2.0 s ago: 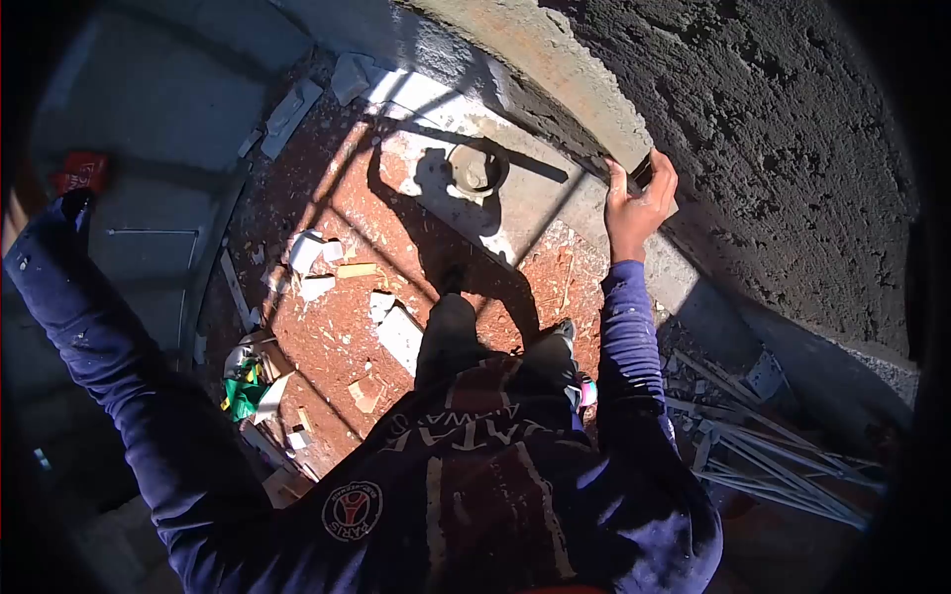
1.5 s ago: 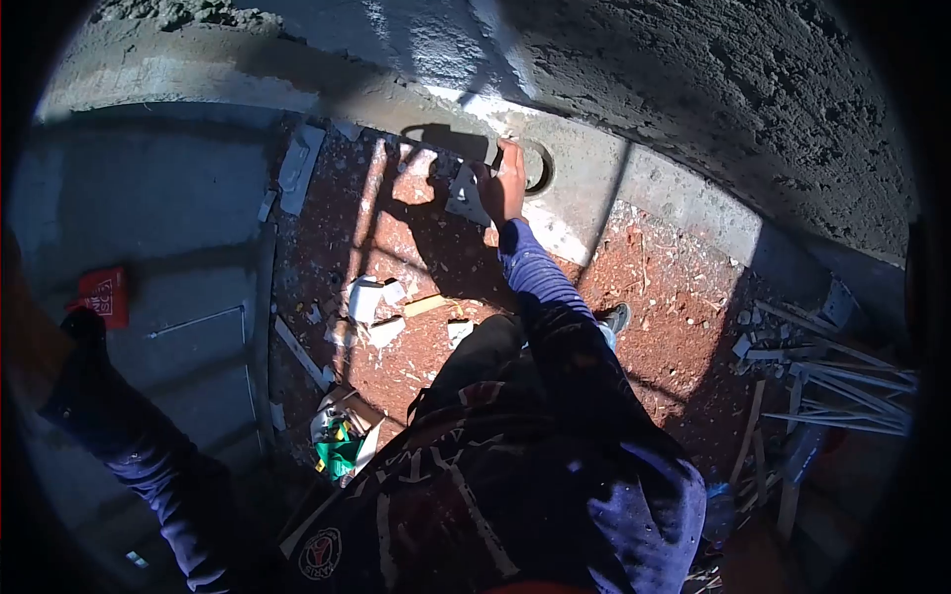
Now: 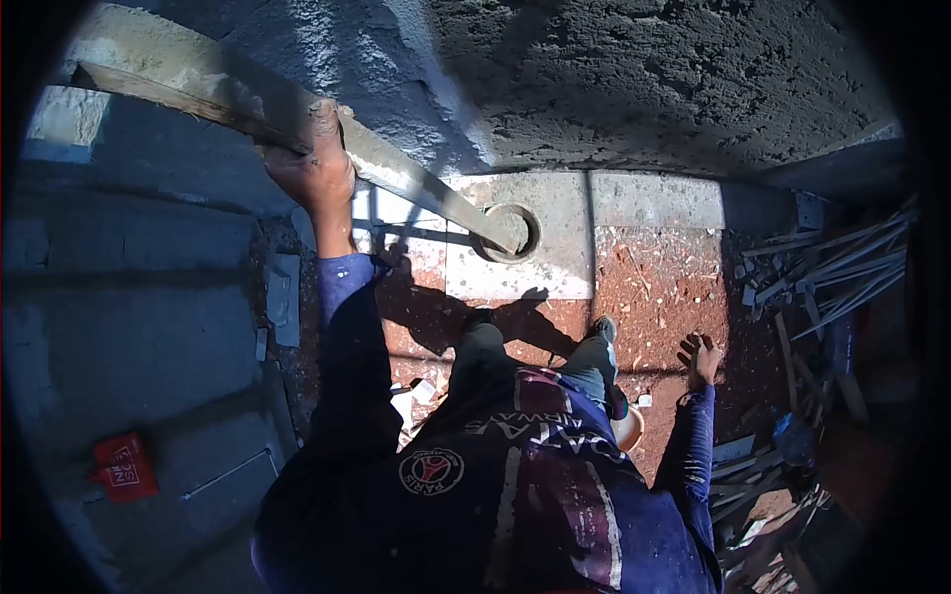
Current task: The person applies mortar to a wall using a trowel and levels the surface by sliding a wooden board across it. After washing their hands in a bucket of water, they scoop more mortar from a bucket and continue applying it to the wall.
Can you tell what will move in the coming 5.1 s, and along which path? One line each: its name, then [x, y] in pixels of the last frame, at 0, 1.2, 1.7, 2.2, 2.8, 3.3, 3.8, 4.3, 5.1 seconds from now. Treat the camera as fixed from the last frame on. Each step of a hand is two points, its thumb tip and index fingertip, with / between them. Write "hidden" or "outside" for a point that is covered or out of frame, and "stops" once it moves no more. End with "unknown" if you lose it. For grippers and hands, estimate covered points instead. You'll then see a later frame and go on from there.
long wooden screed board: [319, 134] [285, 125] [259, 71] [322, 194] stops
left hand: [317, 104]/[291, 101] [237, 122]/[241, 118] [227, 136]/[215, 130] [475, 220]/[484, 200] [572, 337]/[578, 334] [603, 418]/[599, 414] [598, 419]/[597, 419] [623, 428]/[617, 425] [614, 424]/[613, 420]
right hand: [695, 338]/[693, 333] [581, 401]/[583, 396] [590, 358]/[592, 355] [586, 376]/[589, 378] [618, 424]/[618, 423] [611, 427]/[611, 426] [624, 416]/[613, 414] [615, 419]/[614, 419] [609, 432]/[612, 439]

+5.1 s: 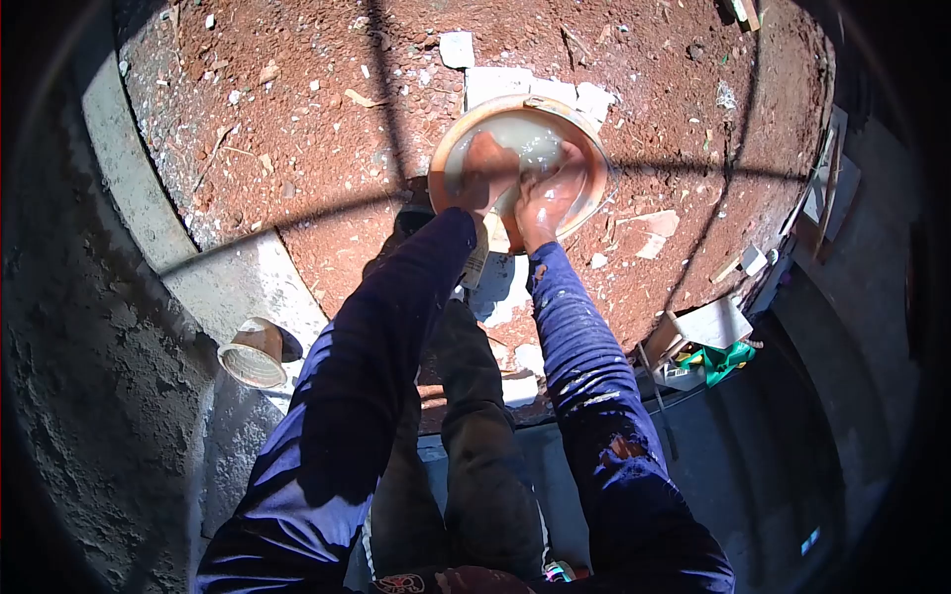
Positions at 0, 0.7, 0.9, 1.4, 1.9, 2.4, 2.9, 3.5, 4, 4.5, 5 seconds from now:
mortar bucket: [253, 356] [253, 356] [253, 356] [253, 356] [253, 356] [255, 360] [256, 363] [328, 325] [365, 262] [281, 349] [259, 486]
clear plastic cup: hidden [531, 160] [479, 201] [269, 406] [258, 418] [255, 401] [265, 389] [321, 409] [439, 369] hidden hidden
trowel with wooden handle: [478, 255] [478, 255] [478, 255] [478, 255] [478, 255] [478, 255] [478, 255] [478, 255] [487, 234] [495, 216] [580, 440]
left hand: [510, 150]/[504, 144] [310, 274]/[310, 268] [302, 354]/[301, 359] [347, 417]/[348, 414] [284, 380]/[289, 373] [280, 370]/[281, 365] [287, 371]/[285, 370] [341, 357]/[325, 338] [343, 316]/[329, 299] [302, 395]/[292, 383] [295, 493]/[287, 481]
right hand: [532, 164]/[553, 152] [547, 184]/[547, 167] [500, 235]/[486, 220] [269, 417]/[277, 399] [267, 431]/[267, 417] [255, 406]/[260, 397] [285, 403]/[274, 403] [323, 398]/[309, 393] [497, 384]/[495, 371] [476, 224]/[510, 218] [605, 420]/[589, 425]

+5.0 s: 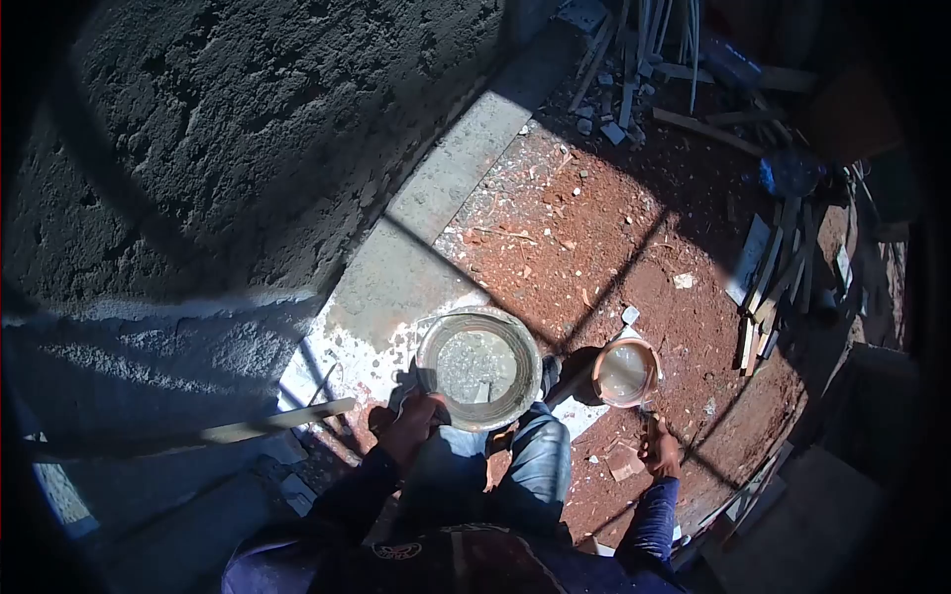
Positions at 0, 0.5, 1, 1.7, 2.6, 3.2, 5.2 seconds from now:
mortar bucket: [478, 367] [381, 415] [305, 384] hidden [390, 265] [344, 263] [437, 376]
trowel with wooden handle: [649, 420] [543, 309] [378, 376] hidden [436, 280] [345, 218] [370, 306]
left hand: [438, 399]/[437, 391] [375, 437]/[378, 407] [316, 396]/[304, 358] [345, 391]/[328, 351] [404, 322]/[377, 293] [365, 303]/[347, 288] [454, 394]/[451, 406]
right hand: [654, 422]/[645, 429] [544, 384]/[542, 364] [448, 441]/[455, 409] [440, 363]/[458, 340] [504, 251]/[522, 266] [428, 206]/[388, 202] [379, 301]/[384, 293]

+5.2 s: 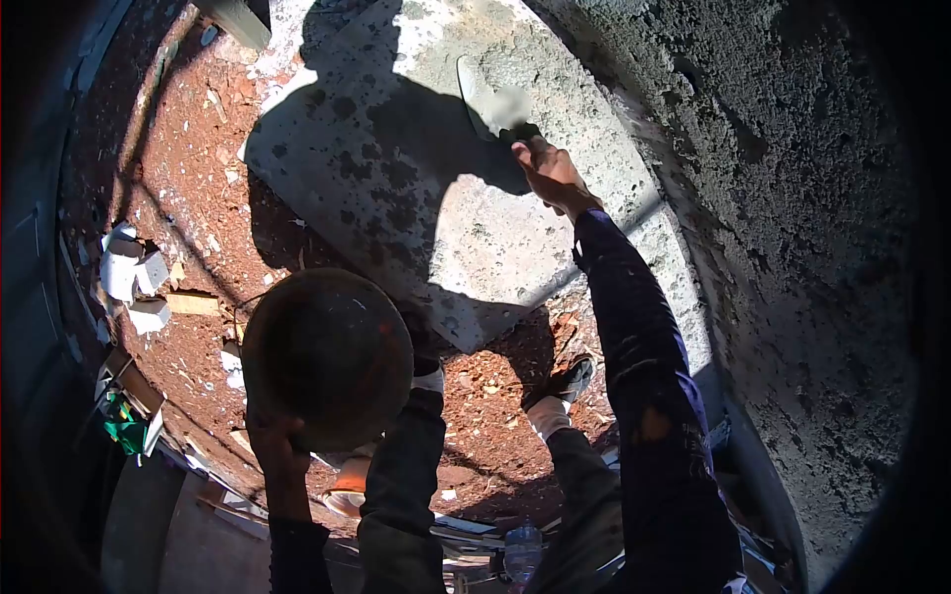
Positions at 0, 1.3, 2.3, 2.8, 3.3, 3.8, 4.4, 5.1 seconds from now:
mortar bucket: [327, 359] [394, 248] [413, 219] [413, 244] [368, 253] [380, 256] [382, 252] [394, 244]
trowel with wooden handle: [501, 116] [499, 301] [587, 111] [453, 171] [369, 308] [409, 319] [430, 230] [439, 240]
left hand: [300, 426]/[268, 379] [334, 288]/[329, 245] [361, 209]/[357, 177] [396, 201]/[388, 180] [319, 237]/[328, 227] [329, 234]/[341, 221] [335, 218]/[342, 205] [337, 228]/[345, 223]
right hand: [512, 151]/[524, 157] [527, 317]/[540, 311] [602, 162]/[613, 161] [486, 212]/[488, 203] [375, 304]/[387, 315] [429, 307]/[438, 328] [474, 260]/[452, 259] [459, 293]/[445, 303]

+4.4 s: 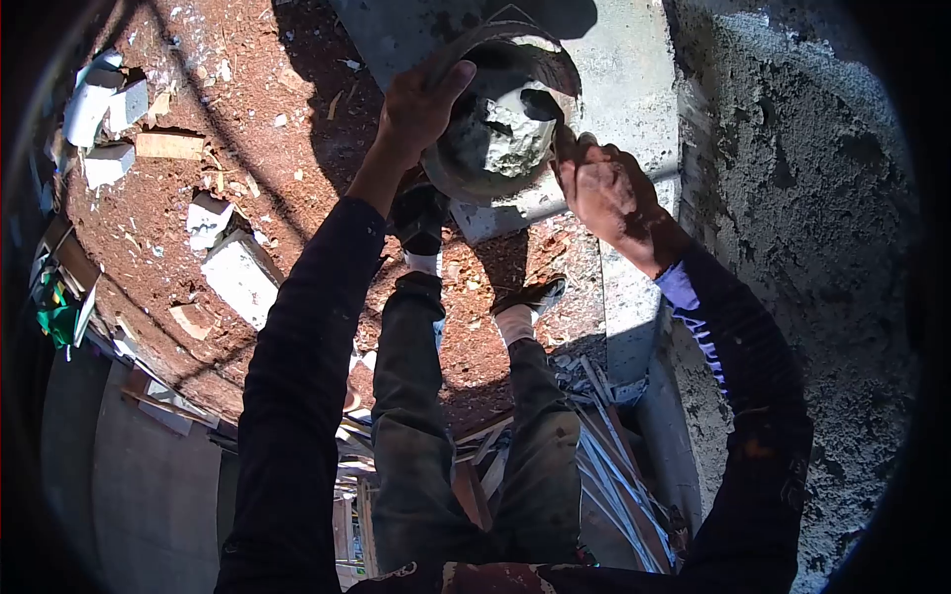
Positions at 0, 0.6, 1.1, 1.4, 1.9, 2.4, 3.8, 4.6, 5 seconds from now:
mortar bucket: [496, 116] [508, 113] [525, 114] [529, 116] [529, 114] [518, 119] [517, 115] [524, 128] [583, 190]
trowel with wooden handle: [547, 116] [533, 127] [520, 130] [518, 133] [527, 125] [580, 100] [522, 128] [569, 153] [559, 209]
left hand: [470, 64]/[460, 57] [466, 74]/[450, 74] [486, 61]/[468, 65] [506, 66]/[483, 56] [508, 68]/[488, 47] [498, 76]/[476, 56] [501, 59]/[483, 48] [503, 100]/[506, 62] [535, 205]/[568, 129]
right hand: [576, 157]/[562, 148] [538, 181]/[515, 186] [533, 167]/[527, 159] [564, 174]/[547, 162] [525, 199]/[525, 184] [567, 175]/[575, 169] [561, 165]/[553, 156] [588, 207]/[604, 202] [592, 235]/[598, 230]

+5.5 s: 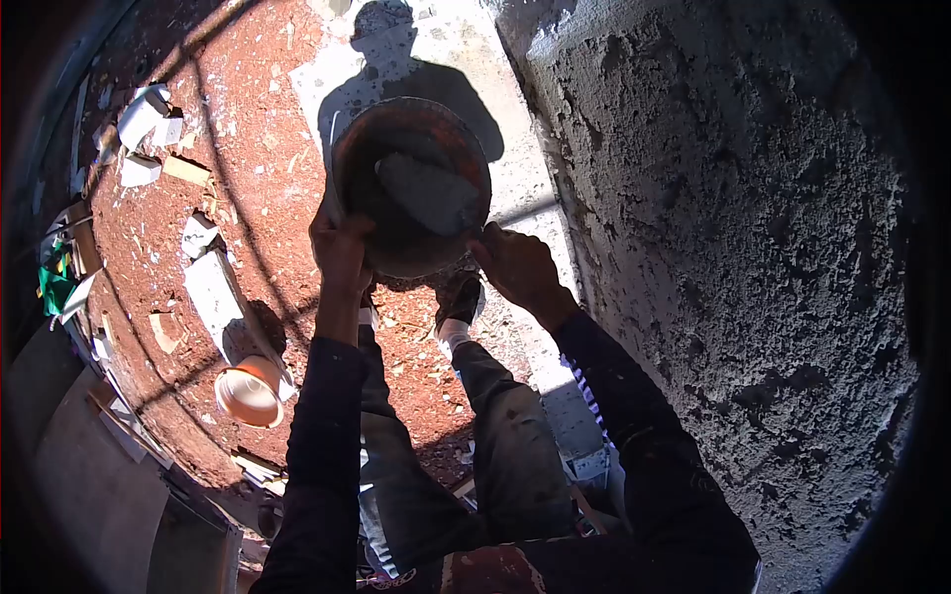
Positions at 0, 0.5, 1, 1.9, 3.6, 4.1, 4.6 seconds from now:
mortar bucket: [410, 187] [338, 253] [321, 341] [367, 331] [414, 367] [416, 376] [383, 340]
trowel with wooden handle: [443, 202] [370, 272] [624, 157] [522, 323] [510, 343] [445, 366] [436, 335]
left hand: [369, 216]/[360, 182] [309, 295]/[291, 270] [302, 376]/[288, 371] [353, 343]/[348, 288] [399, 383]/[397, 339] [378, 399]/[369, 354] [355, 380]/[338, 354]
right hand: [473, 248]/[481, 224] [404, 307]/[410, 286] [641, 210]/[639, 212] [561, 383]/[574, 370] [543, 373]/[541, 374] [476, 416]/[481, 403] [481, 367]/[482, 360]

